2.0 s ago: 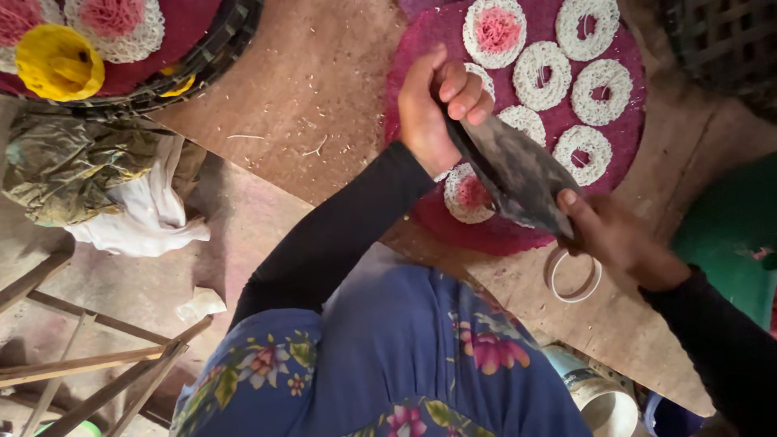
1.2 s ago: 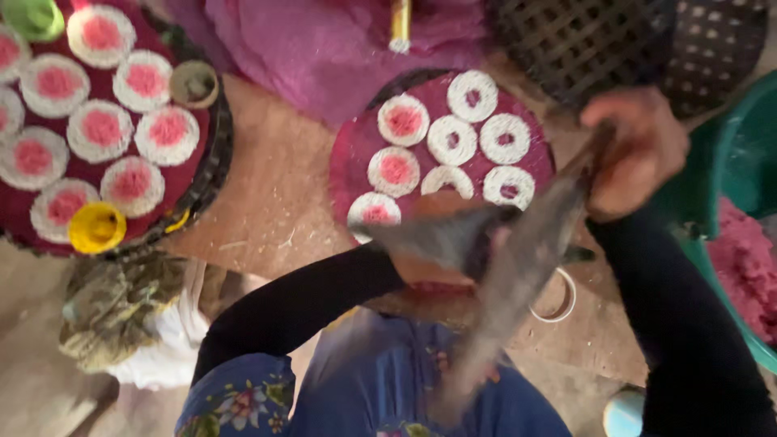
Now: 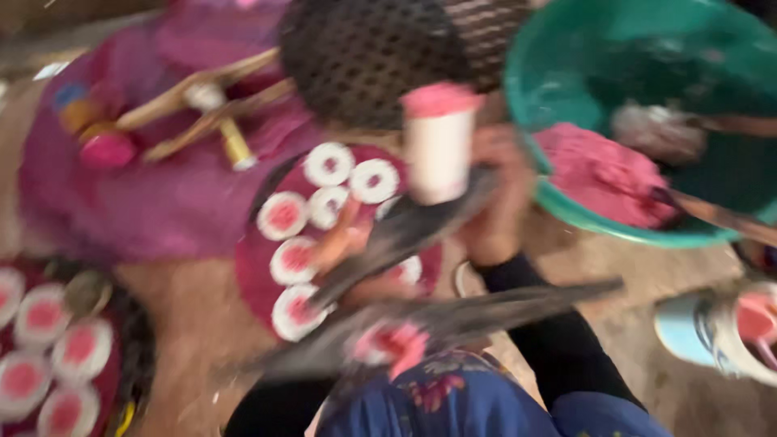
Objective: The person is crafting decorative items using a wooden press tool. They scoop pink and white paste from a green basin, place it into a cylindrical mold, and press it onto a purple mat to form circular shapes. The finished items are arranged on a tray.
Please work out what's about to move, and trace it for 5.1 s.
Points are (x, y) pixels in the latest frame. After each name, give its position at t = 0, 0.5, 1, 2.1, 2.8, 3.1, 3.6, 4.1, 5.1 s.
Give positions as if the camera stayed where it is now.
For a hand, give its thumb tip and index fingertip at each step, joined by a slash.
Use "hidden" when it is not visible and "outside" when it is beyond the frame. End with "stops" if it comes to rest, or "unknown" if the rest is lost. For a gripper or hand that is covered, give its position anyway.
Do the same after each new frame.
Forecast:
dark wooden press handle with white plunger: (413, 228) (354, 203) (403, 164) (343, 141) (323, 127) (305, 124) (412, 241) (520, 225) (411, 203)
dark wooden press handle with red cylinder: (401, 337) (382, 288) (446, 220) (394, 184) (383, 166) (362, 152) (282, 210) (293, 206) (375, 233)
spatula coated in pink paste: (704, 210) (683, 180) (665, 205) (442, 185) (474, 192) (528, 216) (718, 230) (655, 184) (655, 184)
left hand: (412, 345)/(424, 312) (327, 281)/(341, 242) (439, 182)/(426, 167) (366, 140)/(379, 139) (354, 120)/(331, 132) (353, 114)/(337, 118) (358, 137)/(348, 123) (331, 210)/(324, 190) (394, 266)/(396, 248)
right hand: (484, 152)/(462, 143) (690, 198)/(711, 195) (721, 219)/(706, 212) (472, 235)/(468, 195) (511, 229)/(502, 199) (572, 244)/(550, 216) (626, 190)/(634, 149) (545, 198)/(493, 190) (441, 223)/(418, 248)

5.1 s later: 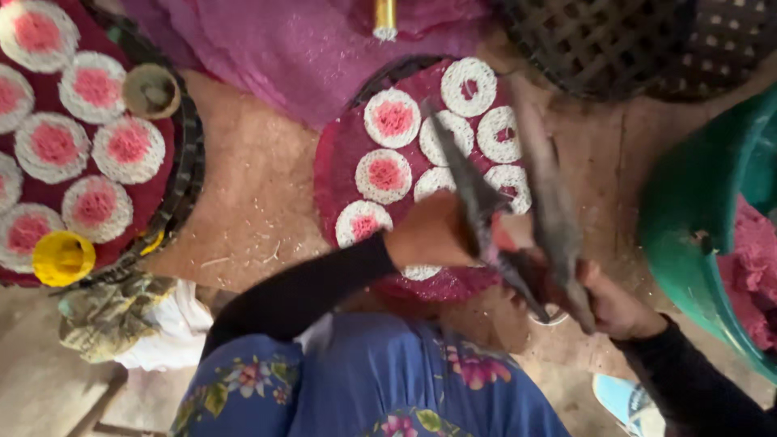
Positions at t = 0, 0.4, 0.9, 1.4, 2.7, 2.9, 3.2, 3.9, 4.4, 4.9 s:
dark wooden press handle with white plunger: (550, 212) (539, 155) (484, 162) (483, 154) (662, 155) (690, 112) (664, 80) (647, 243) (566, 226) (508, 223)
dark wooden press handle with red cylinder: (488, 218) (481, 175) (449, 175) (444, 157) (587, 165) (628, 109) (608, 78) (586, 228) (510, 232) (476, 237)
woven tray with maroon mat and paste rounds: (431, 180) (431, 180) (431, 180) (431, 180) (431, 180) (431, 180) (441, 176) (437, 181) (425, 194) (425, 194)
left hand: (491, 265)/(501, 247) outside/(486, 3) (379, 61)/(397, 93) (369, 39)/(385, 78) (407, 96)/(412, 89) (311, 145)/(285, 123) (346, 173)/(332, 153) (415, 68)/(388, 55) (444, 102)/(505, 122) (415, 142)/(425, 172)
right hand: (589, 265)/(513, 254) (596, 201)/(546, 219) (539, 185)/(520, 216) (549, 185)/(539, 205) (628, 249)/(603, 198) (654, 177)/(615, 138) (639, 141)/(580, 114) (592, 313)/(558, 258) (610, 291)/(573, 263) (562, 244)/(543, 263)

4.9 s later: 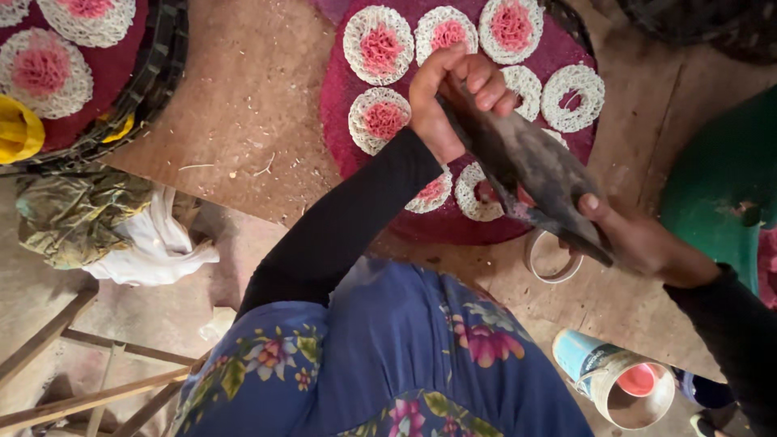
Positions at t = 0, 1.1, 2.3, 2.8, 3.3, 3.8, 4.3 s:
dark wooden press handle with white plunger: (537, 164) (727, 95) (639, 124) (544, 104) (552, 96) (520, 168) (515, 165)
dark wooden press handle with red cylinder: (498, 176) (679, 71) (566, 121) (509, 123) (510, 113) (493, 185) (489, 185)
left hand: (456, 44)/(459, 86) (365, 189)/(323, 143) unknown
right hand: (587, 197)/(556, 217) (721, 132)/(677, 112) (651, 211)/(588, 197) (592, 130)/(584, 184) (603, 133)/(584, 163) (568, 187)/(558, 242) (557, 194)/(562, 232)

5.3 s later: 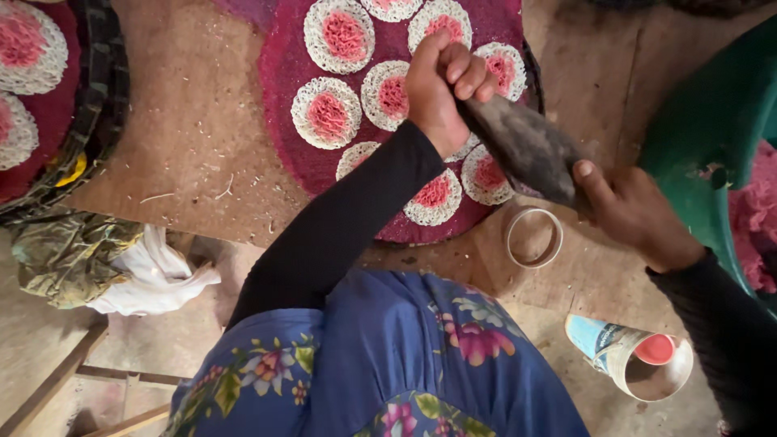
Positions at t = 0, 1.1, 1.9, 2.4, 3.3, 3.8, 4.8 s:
dark wooden press handle with white plunger: (528, 146) (604, 100) stops
dark wooden press handle with red cylinder: (512, 174) (623, 124) stops
woven tray with maroon mat and paste rounds: (401, 103) (409, 99) (402, 103) outside outside stops
left hand: (442, 22)/(446, 70) (330, 185)/(287, 149) (255, 182)/(251, 155) outside outside outside outside
right hand: (581, 165)/(588, 214) (551, 122)/(577, 92) (544, 87)/(542, 78) (237, 20)/(239, 1) outside outside outside

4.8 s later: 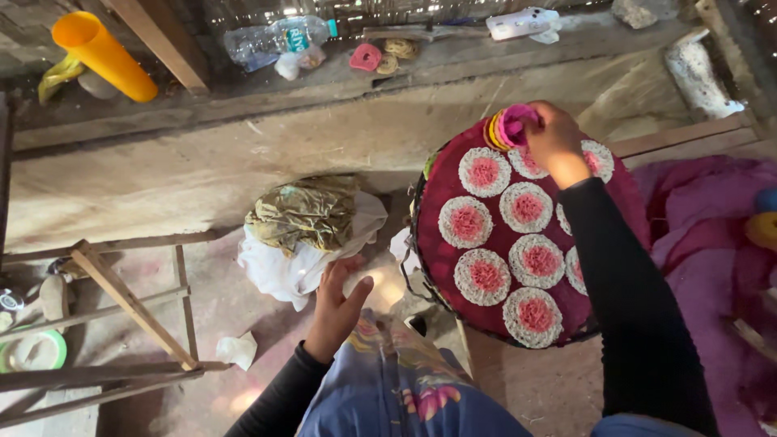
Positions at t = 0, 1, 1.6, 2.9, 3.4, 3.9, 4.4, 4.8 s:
bright pink plastic cup: (520, 124) (569, 298) (605, 319) (610, 190) stops
yellow plastic cup: (495, 130) (428, 253) stops
terracotta plastic cup: (503, 127) (558, 300) (581, 330) stops
left hand: (369, 280)/(361, 262) (361, 285)/(359, 267) (367, 279)/(367, 261) (458, 399)/(474, 387) outside outside outside outside
right hand: (523, 113)/(523, 100) (564, 285)/(551, 263) (611, 305)/(604, 299) outside outside outside outside outside

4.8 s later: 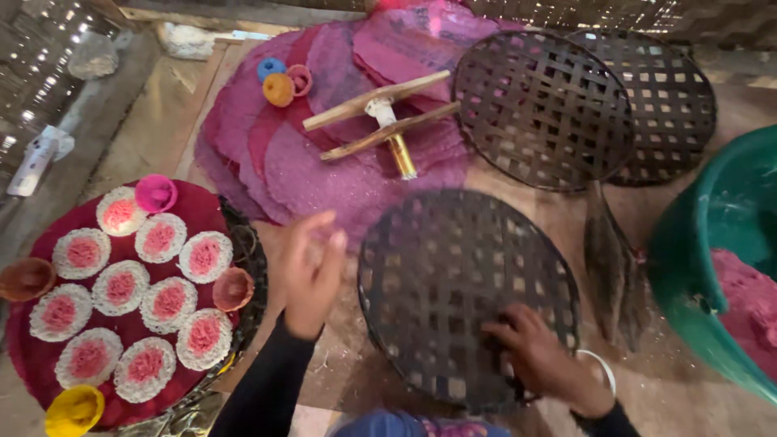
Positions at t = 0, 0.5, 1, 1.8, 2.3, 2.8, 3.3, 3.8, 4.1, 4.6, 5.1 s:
white plastic ring: (591, 376) (591, 376) (591, 376) (591, 376) (591, 376) (591, 376) (591, 376) (589, 379) (486, 346) (430, 368) (430, 368)
light wooden press with brass cylinder: (387, 125) (387, 121) (384, 126) (377, 326) outside outside outside (343, 344) (355, 316) (466, 350) (494, 330)
round purple printed plastic sheet: (415, 49) (415, 49) (419, 46) (491, 37) (466, 185) (465, 275) (457, 299) stops
left hand: (344, 239)/(334, 217) (420, 142)/(398, 147) (410, 157)/(406, 154) (401, 343)/(406, 318) (376, 434)/(380, 408) outside (338, 436)/(338, 420) (358, 340)/(365, 322) (383, 335)/(364, 305) (460, 366)/(445, 322) (308, 275)/(364, 214)
right hand: (510, 353)/(489, 325) (499, 240)/(490, 217) (423, 80)/(437, 74) outside (546, 124)/(535, 120) (563, 252)/(560, 255) (535, 276)/(555, 265) (582, 405)/(581, 394) (511, 387)/(506, 368) (584, 392)/(556, 332) (650, 359)/(615, 344)

